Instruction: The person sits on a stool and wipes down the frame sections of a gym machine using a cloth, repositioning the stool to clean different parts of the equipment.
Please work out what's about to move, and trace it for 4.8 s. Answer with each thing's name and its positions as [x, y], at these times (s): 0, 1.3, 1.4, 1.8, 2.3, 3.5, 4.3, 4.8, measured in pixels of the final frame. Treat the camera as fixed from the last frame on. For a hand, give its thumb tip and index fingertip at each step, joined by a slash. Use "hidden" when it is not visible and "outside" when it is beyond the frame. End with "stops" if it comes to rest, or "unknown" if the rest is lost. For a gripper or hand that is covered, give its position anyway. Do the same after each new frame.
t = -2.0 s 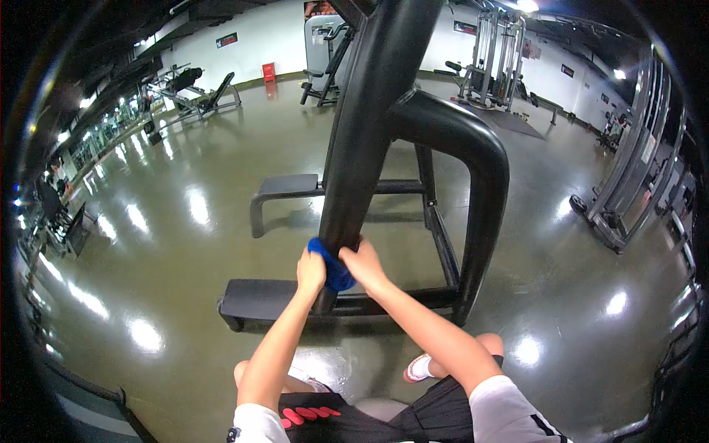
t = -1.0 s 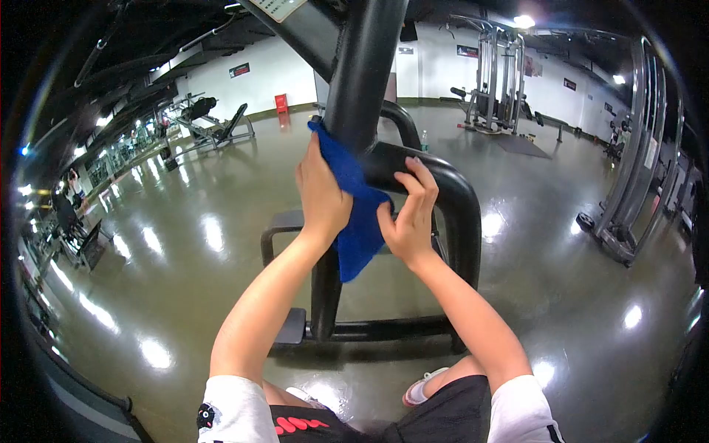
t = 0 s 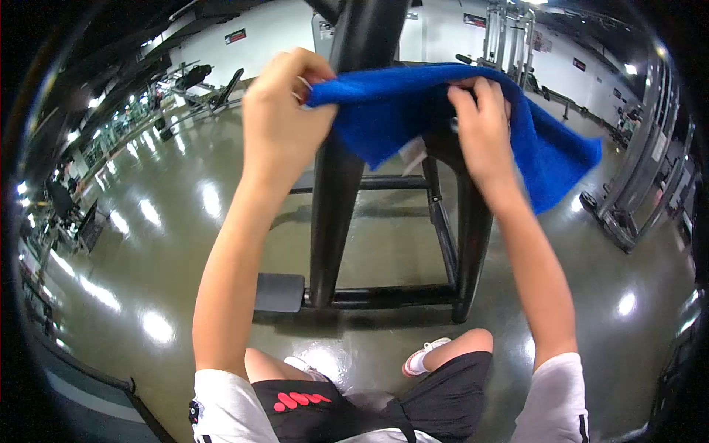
blue cleaning cloth: [443, 111] [476, 235] [476, 224] [430, 139] [411, 134] [410, 127] [441, 157] [467, 234]
left hand: [315, 100]/[324, 76] [462, 126]/[454, 116] [460, 127]/[457, 115] [451, 212]/[449, 187] [431, 155]/[435, 165] [387, 138]/[414, 133] [470, 213]/[459, 214] [458, 266]/[451, 259]
right hand: [454, 91]/[456, 86] [488, 226]/[493, 212] [486, 211]/[493, 197] [437, 119]/[433, 119] [398, 80]/[386, 77] [403, 134]/[400, 80] [430, 152]/[463, 112] [456, 233]/[498, 214]

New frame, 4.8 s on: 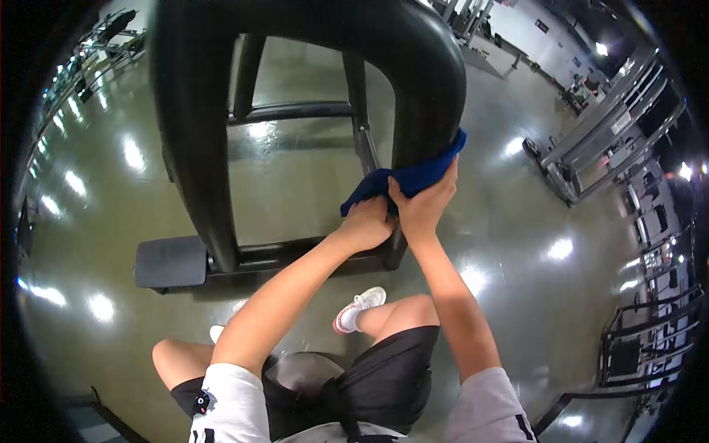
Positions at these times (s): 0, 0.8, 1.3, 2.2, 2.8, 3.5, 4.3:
blue cleaning cloth: [404, 179] [385, 239] [404, 245] [311, 242] [346, 236] [267, 266] [301, 337]
left hand: [391, 220]/[381, 209] [376, 253]/[372, 233] [383, 251]/[381, 229] [276, 270]/[271, 244] [319, 262]/[317, 234] [248, 312]/[240, 315] [312, 370]/[306, 364]
right hand: [389, 178]/[454, 156] [387, 248]/[415, 228] [384, 256]/[408, 241] [343, 251]/[349, 237] [366, 246]/[378, 231] [311, 278]/[310, 255] [295, 347]/[285, 329]

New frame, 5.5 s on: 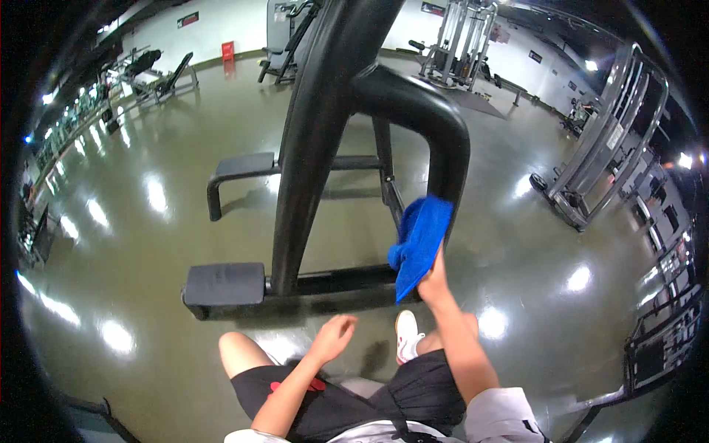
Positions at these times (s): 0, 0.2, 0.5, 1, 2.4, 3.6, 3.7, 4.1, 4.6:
blue cleaning cloth: [419, 244] [427, 143] [393, 98] [447, 145] outside outside outside outside outside
left hand: [352, 326]/[353, 320] [348, 242]/[350, 231] [366, 122]/[377, 105] [333, 7]/[315, 4] [332, 18]/[337, 24] stops
right hand: [404, 256]/[432, 222] [388, 167]/[418, 120] [394, 96]/[400, 67] [440, 134]/[445, 115] unknown

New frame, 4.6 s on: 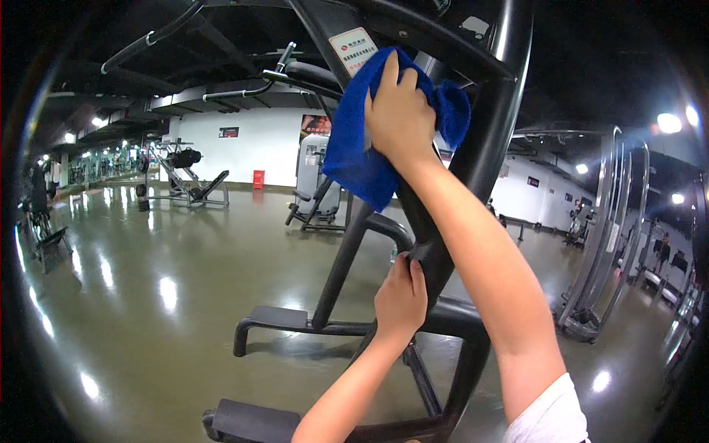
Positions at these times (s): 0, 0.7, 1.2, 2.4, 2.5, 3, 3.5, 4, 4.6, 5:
blue cleaning cloth: [374, 127] [378, 120] [386, 129] [461, 166] [468, 147] [490, 118] [493, 123] [469, 185] [443, 250] [426, 290]
left hand: [413, 262]/[408, 259] [423, 154]/[421, 119] [405, 164]/[388, 124] [469, 206]/[468, 161] [476, 181]/[468, 137] [490, 134]/[458, 119] [489, 177]/[482, 135] [461, 251]/[469, 213] [437, 301]/[412, 272] [412, 343]/[387, 318]
right hand: [366, 91]/[401, 56] [388, 98]/[389, 107] [395, 130]/[414, 121] [470, 156]/[489, 158] [470, 130]/[504, 135] [483, 83]/[490, 54] [480, 89]/[524, 81] [478, 156]/[502, 160] [439, 229]/[482, 211] [408, 286]/[457, 259]

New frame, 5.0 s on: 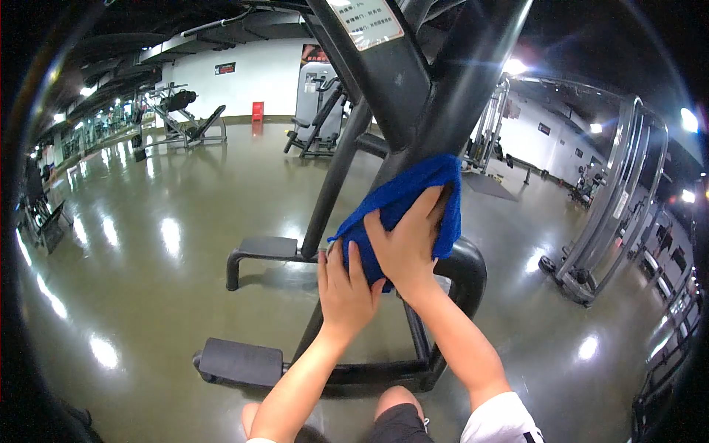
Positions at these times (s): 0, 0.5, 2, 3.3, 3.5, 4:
blue cleaning cloth: [399, 213] [410, 264] [446, 335] [445, 355] [435, 365] [424, 376]
left hand: [383, 276]/[352, 243] [341, 349]/[352, 324] [479, 316]/[480, 297] [450, 366]/[457, 356] [434, 398]/[445, 377] [350, 442]/[346, 437]
right hand: [376, 206]/[439, 178] [399, 261]/[436, 224] [470, 304]/[464, 297] [431, 358]/[431, 360] [440, 362]/[433, 361] [434, 368]/[428, 370]

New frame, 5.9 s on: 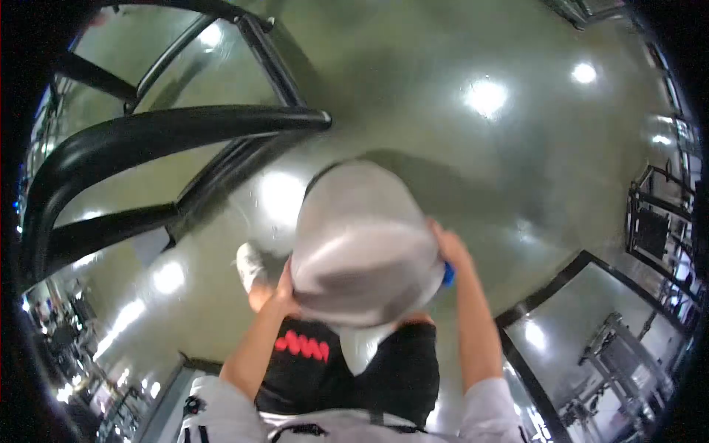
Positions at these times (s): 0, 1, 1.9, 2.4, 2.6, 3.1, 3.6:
blue cleaning cloth: [448, 274] outside outside outside outside outside hidden
round grey stool: [363, 246] outside outside outside outside outside outside
left hand: [289, 251]/[318, 262] [391, 10]/[422, 29] outside outside outside outside unknown
right hand: [428, 223]/[435, 241] outside outside outside outside outside unknown

